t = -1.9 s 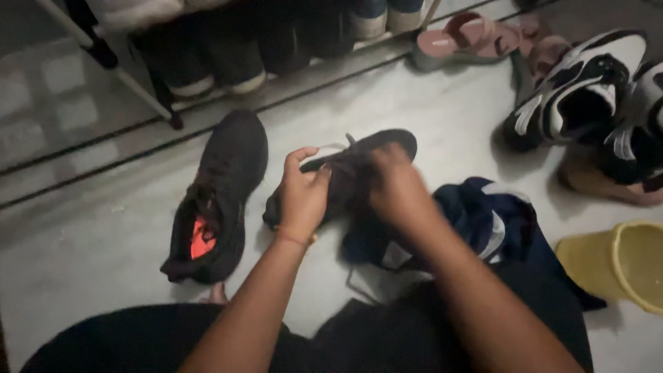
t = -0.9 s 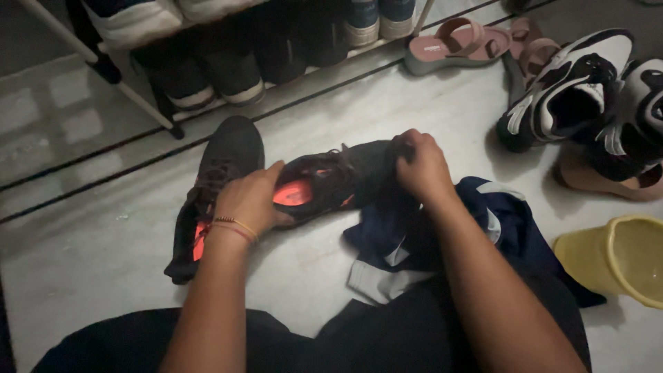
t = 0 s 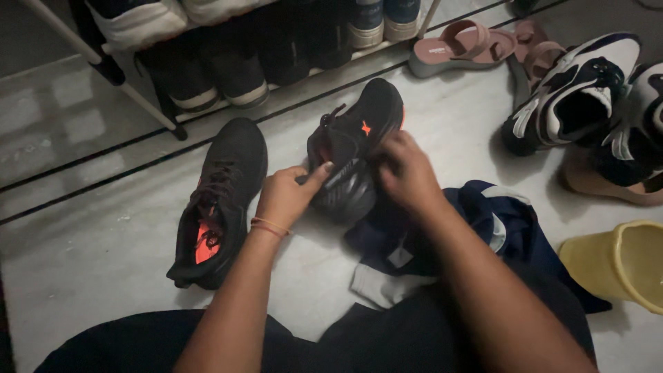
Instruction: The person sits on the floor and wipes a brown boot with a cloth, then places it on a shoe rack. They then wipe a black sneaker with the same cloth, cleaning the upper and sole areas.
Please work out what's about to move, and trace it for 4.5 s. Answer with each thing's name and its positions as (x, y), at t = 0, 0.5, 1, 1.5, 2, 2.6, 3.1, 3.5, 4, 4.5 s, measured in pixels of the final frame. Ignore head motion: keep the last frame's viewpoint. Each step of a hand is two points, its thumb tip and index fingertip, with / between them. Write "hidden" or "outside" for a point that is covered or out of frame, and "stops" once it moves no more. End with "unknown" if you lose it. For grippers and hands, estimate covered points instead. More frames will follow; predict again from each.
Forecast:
black sneaker with orange insole: (354, 145) (363, 136) (341, 130) (340, 136) (342, 140) (375, 158) (370, 176) (388, 171) (376, 172) (387, 169)
navy and grey cloth: (440, 238) (438, 234) (447, 238) (441, 237) (443, 233) (425, 234) (421, 237) (447, 231) stops
left hand: (329, 168)/(308, 179) (348, 189)/(331, 174) (308, 156)/(331, 144) (310, 158)/(334, 148) (305, 159)/(330, 147) (317, 170)/(339, 174) (320, 160)/(338, 167) (328, 163)/(337, 161) (326, 166)/(349, 158) (322, 157)/(336, 157)
right hand: (379, 172)/(366, 151) (392, 146)/(385, 129) (361, 184)/(344, 159) (327, 200)/(319, 171) (368, 178)/(345, 148) (391, 150)/(391, 134) (380, 159)/(388, 128) (373, 177)/(357, 162) (385, 165)/(381, 147) (367, 190)/(350, 176)

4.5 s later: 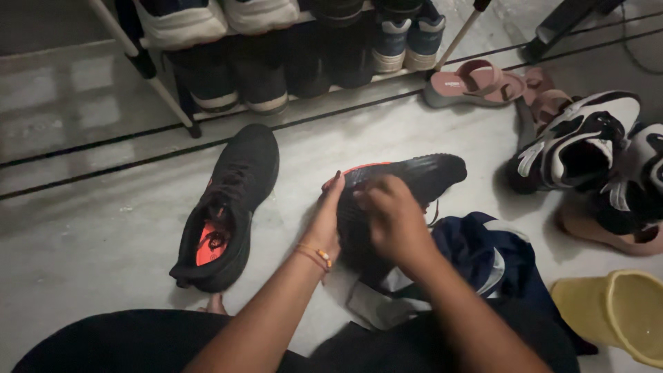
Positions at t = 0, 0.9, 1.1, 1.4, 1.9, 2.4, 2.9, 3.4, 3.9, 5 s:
black sneaker with orange insole: (399, 192) (381, 193) (394, 194) (389, 192) (388, 196) (383, 190) (375, 186) (369, 188) (372, 173) (349, 164)
navy and grey cloth: (456, 261) (427, 261) (429, 257) (433, 263) (427, 260) (426, 264) (428, 264) (430, 265) (434, 265) (445, 261)
left hand: (338, 175)/(350, 175) (358, 182)/(344, 181) (369, 189)/(341, 182) (367, 188)/(339, 181) (366, 188)/(341, 183) (345, 178)/(329, 180) (329, 173)/(311, 183) (324, 172)/(307, 181) (355, 194)/(286, 131) (305, 192)/(295, 178)
right hand: (379, 210)/(365, 196) (406, 184)/(406, 170) (434, 157)/(439, 157) (390, 186)/(393, 176) (410, 175)/(415, 165) (413, 188)/(415, 170) (440, 172)/(440, 163) (443, 164)/(444, 159) (443, 168)/(451, 144) (365, 175)/(377, 146)

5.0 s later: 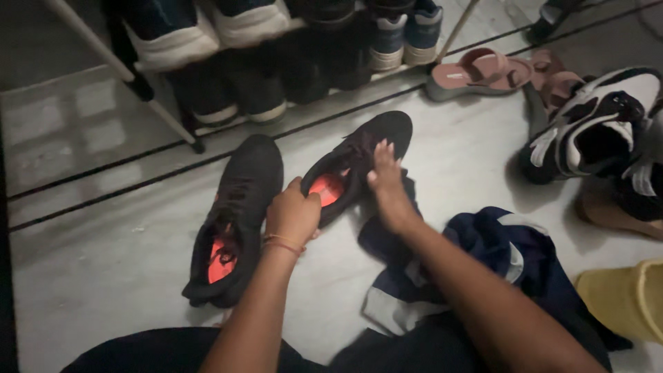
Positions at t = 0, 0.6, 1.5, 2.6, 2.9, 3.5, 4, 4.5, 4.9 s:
black sneaker with orange insole: (352, 166) (376, 135) (434, 171) (467, 173) stops
black sneaker with orange insole: (235, 220) (235, 220) (281, 222) (335, 187) (330, 185) (334, 190) (337, 185) (341, 182) (345, 181)
navy and grey cloth: (456, 259) (442, 266) (446, 269) (439, 260) (440, 259) (433, 263) (449, 261) stops
left hand: (309, 197)/(299, 182) (355, 189)/(352, 172) (287, 264)/(281, 249) (300, 193)/(304, 189) (291, 186)/(301, 183) (299, 189)/(299, 185) (300, 185)/(298, 186) (311, 193)/(300, 192) (312, 194)/(299, 189)
right hand: (370, 175)/(380, 145) (397, 199)/(396, 186) (416, 224)/(403, 204) (389, 180)/(392, 165) (371, 198)/(371, 169) (399, 199)/(399, 183) (371, 210)/(369, 187) (364, 228)/(343, 213) (353, 248)/(327, 232)

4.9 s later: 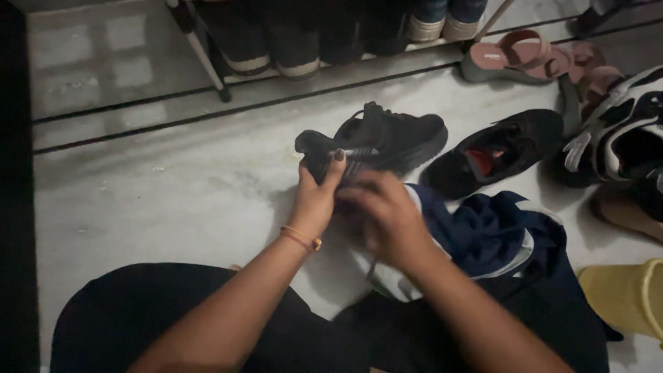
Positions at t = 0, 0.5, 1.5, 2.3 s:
black sneaker with orange insole: (373, 150) (373, 152) (372, 162) (374, 172)
right hand: (375, 217)/(353, 196) (383, 196)/(366, 171) (406, 180)/(393, 152) (405, 169)/(396, 148)

